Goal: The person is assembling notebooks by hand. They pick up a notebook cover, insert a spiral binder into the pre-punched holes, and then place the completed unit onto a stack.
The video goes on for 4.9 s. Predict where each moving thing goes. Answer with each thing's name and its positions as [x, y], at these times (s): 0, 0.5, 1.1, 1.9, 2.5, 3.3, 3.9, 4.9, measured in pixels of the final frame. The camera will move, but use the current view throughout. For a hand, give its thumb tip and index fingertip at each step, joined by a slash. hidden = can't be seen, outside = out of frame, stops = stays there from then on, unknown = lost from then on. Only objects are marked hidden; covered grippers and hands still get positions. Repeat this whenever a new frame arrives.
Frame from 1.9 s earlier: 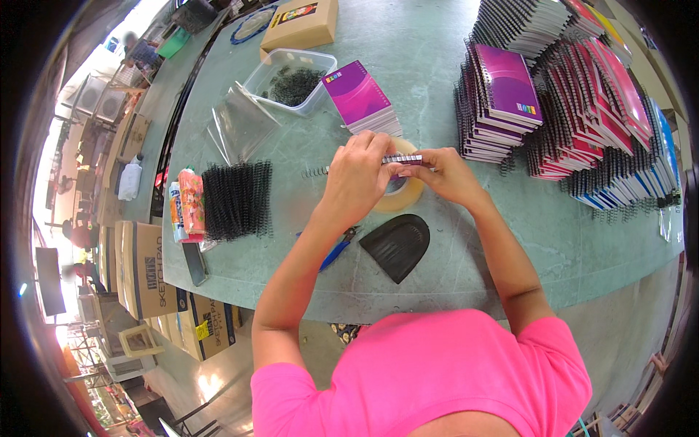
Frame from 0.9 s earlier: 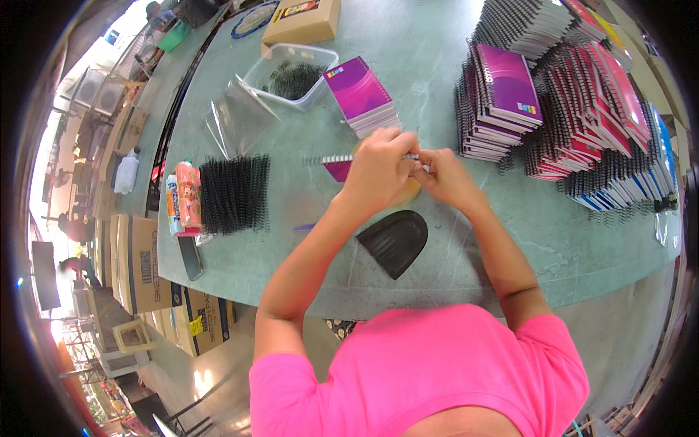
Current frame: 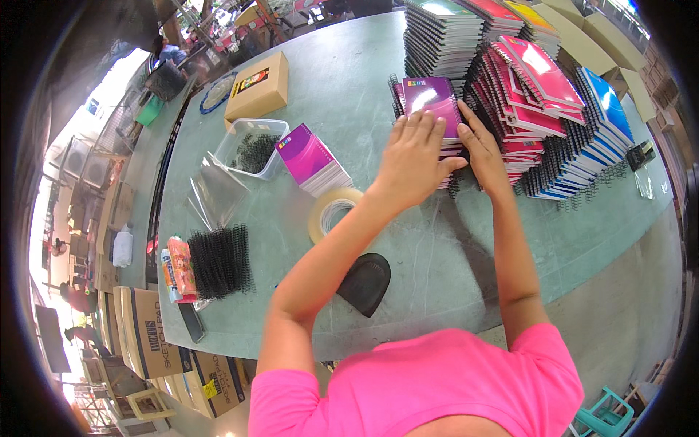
purple notebook: [305, 154] [303, 154] [344, 213] [329, 209] [330, 216] stops
black rubber pad: [367, 283] [367, 283] [367, 283] [367, 283] [367, 283] [367, 283] [367, 283] [314, 262]
left hand: [450, 158]/[433, 122] [317, 185]/[318, 171] [258, 251]/[250, 257] [285, 235]/[285, 231] [301, 223]/[306, 227] [297, 225]/[302, 235] [286, 230]/[281, 227] [304, 245]/[302, 228]
right hand: [459, 125]/[458, 104] [424, 152]/[426, 117] [339, 215]/[337, 210] [314, 211]/[313, 203] [315, 216]/[308, 212] [315, 219]/[309, 214] [305, 217]/[302, 205] [346, 211]/[338, 203]

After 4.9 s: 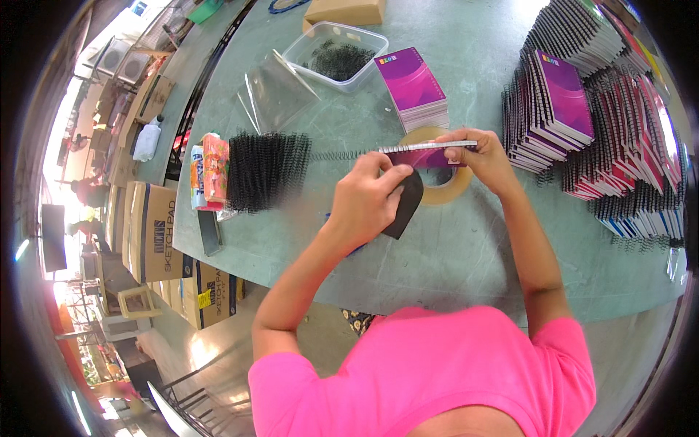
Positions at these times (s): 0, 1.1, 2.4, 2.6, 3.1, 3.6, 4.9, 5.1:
purple notebook: [428, 154] [447, 157] [426, 166] [422, 162] [427, 163] [449, 157] [450, 182] [454, 192]
black rubber pad: [402, 201] [422, 132] [440, 247] [437, 214] [443, 204] [440, 245] stops
black spiral coil: [366, 153] hidden [394, 165] [389, 156] [410, 159] [422, 152] [445, 173] [447, 174]
left hand: [390, 176]/[397, 157] [411, 133]/[415, 106] [438, 242]/[444, 220] [433, 211]/[441, 190] [440, 182]/[452, 169] [451, 169]/[450, 151] [457, 174]/[457, 162] [460, 177]/[458, 166]
right hand: [442, 153]/[434, 142] [440, 169]/[429, 150] [456, 159]/[445, 153] [463, 151]/[446, 150] [470, 151]/[449, 154] [458, 163]/[451, 149] [462, 179]/[460, 166] [459, 183]/[456, 174]

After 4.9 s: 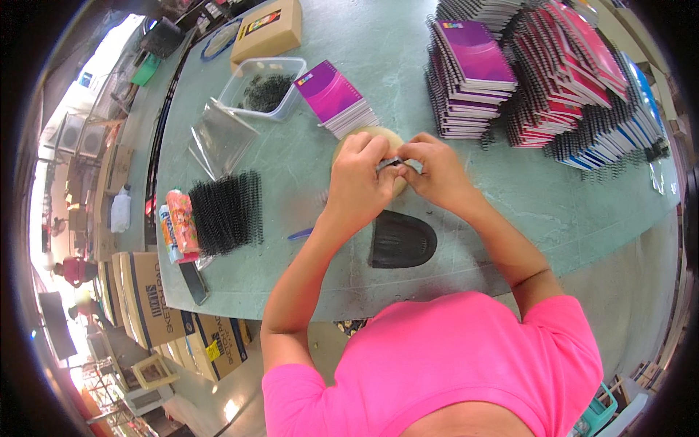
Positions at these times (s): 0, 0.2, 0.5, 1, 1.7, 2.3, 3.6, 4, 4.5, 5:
purple notebook: [382, 175] [388, 183] [380, 178] [473, 51] stops
purple notebook: [328, 91] [328, 91] [328, 91] [328, 91] [327, 100] [369, 152] [363, 157] [358, 160] [364, 159] [367, 163]
black rubber pad: [402, 239] [402, 239] [402, 239] [402, 239] [402, 239] [402, 239] [402, 239] [402, 239] [368, 202] [316, 187]
black spiral coil: [377, 168] [378, 168] [372, 167] [448, 52] stops
left hand: [390, 165]/[387, 155] [393, 168]/[388, 158] [388, 163]/[375, 137] [367, 162]/[361, 152] [348, 132]/[346, 115] [274, 193]/[266, 197] [318, 174]/[308, 160] [317, 179]/[308, 171] [370, 216]/[363, 188] [305, 180]/[293, 165]
right hand: [399, 169]/[394, 157] [397, 174]/[392, 166] [404, 164]/[391, 154] [474, 84]/[467, 67] [446, 94]/[450, 69] [356, 152]/[360, 145] [334, 171]/[333, 161] [332, 169]/[330, 156] [382, 151]/[378, 145] [378, 153]/[372, 146]

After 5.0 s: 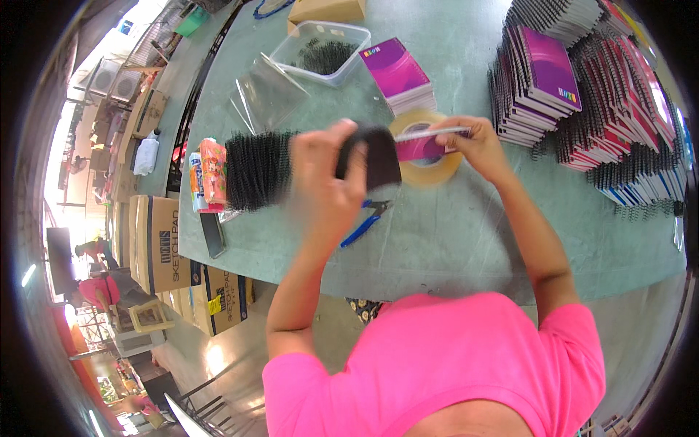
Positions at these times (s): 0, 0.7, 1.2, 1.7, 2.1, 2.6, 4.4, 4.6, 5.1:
black rubber pad: [371, 158] [409, 183] [431, 182] [411, 228] stops
black spiral coil: [359, 149] [361, 139] [380, 133] [390, 132] [389, 127] [385, 139] [403, 133] stops
left hand: [360, 150]/[352, 131] [400, 156]/[401, 140] [427, 165]/[428, 145] outside outside/[510, 433] [422, 133]/[418, 122] [427, 129]/[423, 116] [423, 135]/[420, 127] [429, 140]/[426, 130]
right hand: [434, 139]/[428, 131] [433, 142]/[427, 131] [438, 151]/[431, 133] [446, 144]/[441, 134] [451, 140]/[447, 125] [439, 140]/[434, 132] [443, 129]/[437, 128] [444, 131]/[437, 125] [453, 125]/[438, 129]

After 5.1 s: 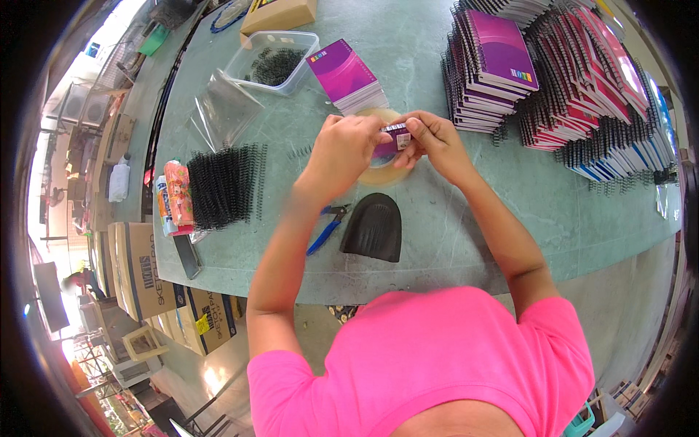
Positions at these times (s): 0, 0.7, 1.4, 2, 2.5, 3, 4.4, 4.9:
purple notebook: [380, 142] [384, 142] [386, 143] [374, 144] [373, 141] [370, 143] [503, 39] [503, 41]
black spiral coil: [349, 137] [356, 130] [373, 128] [358, 130] [358, 129] [360, 130] [476, 36] [477, 38]
left hand: [381, 140]/[377, 129] [385, 132]/[373, 127] [390, 133]/[378, 121] [419, 138]/[419, 124] [418, 137]/[415, 125] [410, 139]/[411, 128] [353, 99]/[342, 69] [350, 103]/[347, 89]
right hand: [404, 121]/[390, 127] [400, 131]/[393, 125] [412, 131]/[400, 122] [415, 138]/[410, 139] [418, 139]/[411, 137] [414, 145]/[410, 137] [514, 53]/[509, 25] [393, 108]/[379, 86]

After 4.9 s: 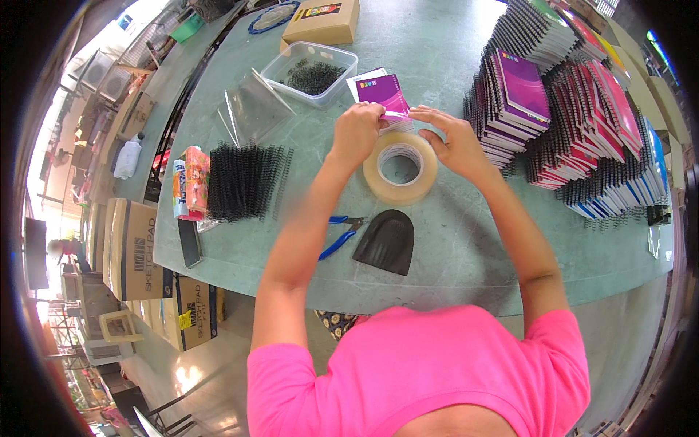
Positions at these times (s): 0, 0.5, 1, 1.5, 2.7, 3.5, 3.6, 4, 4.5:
purple notebook: [382, 98] [381, 98] [379, 97] [380, 98] [403, 161] [405, 167] [405, 162] [405, 158] [402, 154]
left hand: [380, 124]/[378, 111] [390, 127]/[387, 95] [382, 128]/[382, 106] [382, 129]/[380, 109] [401, 177]/[392, 162] [306, 172]/[298, 165] [298, 181]/[288, 177] [292, 180]/[280, 177] [351, 166]/[349, 161]
right hand: [420, 134]/[411, 112] [406, 133]/[410, 105] [395, 130]/[397, 106] [398, 126]/[397, 107] [413, 171]/[416, 159] [385, 176]/[374, 163] [385, 168]/[370, 154] [385, 157]/[373, 147] [379, 148]/[376, 144]

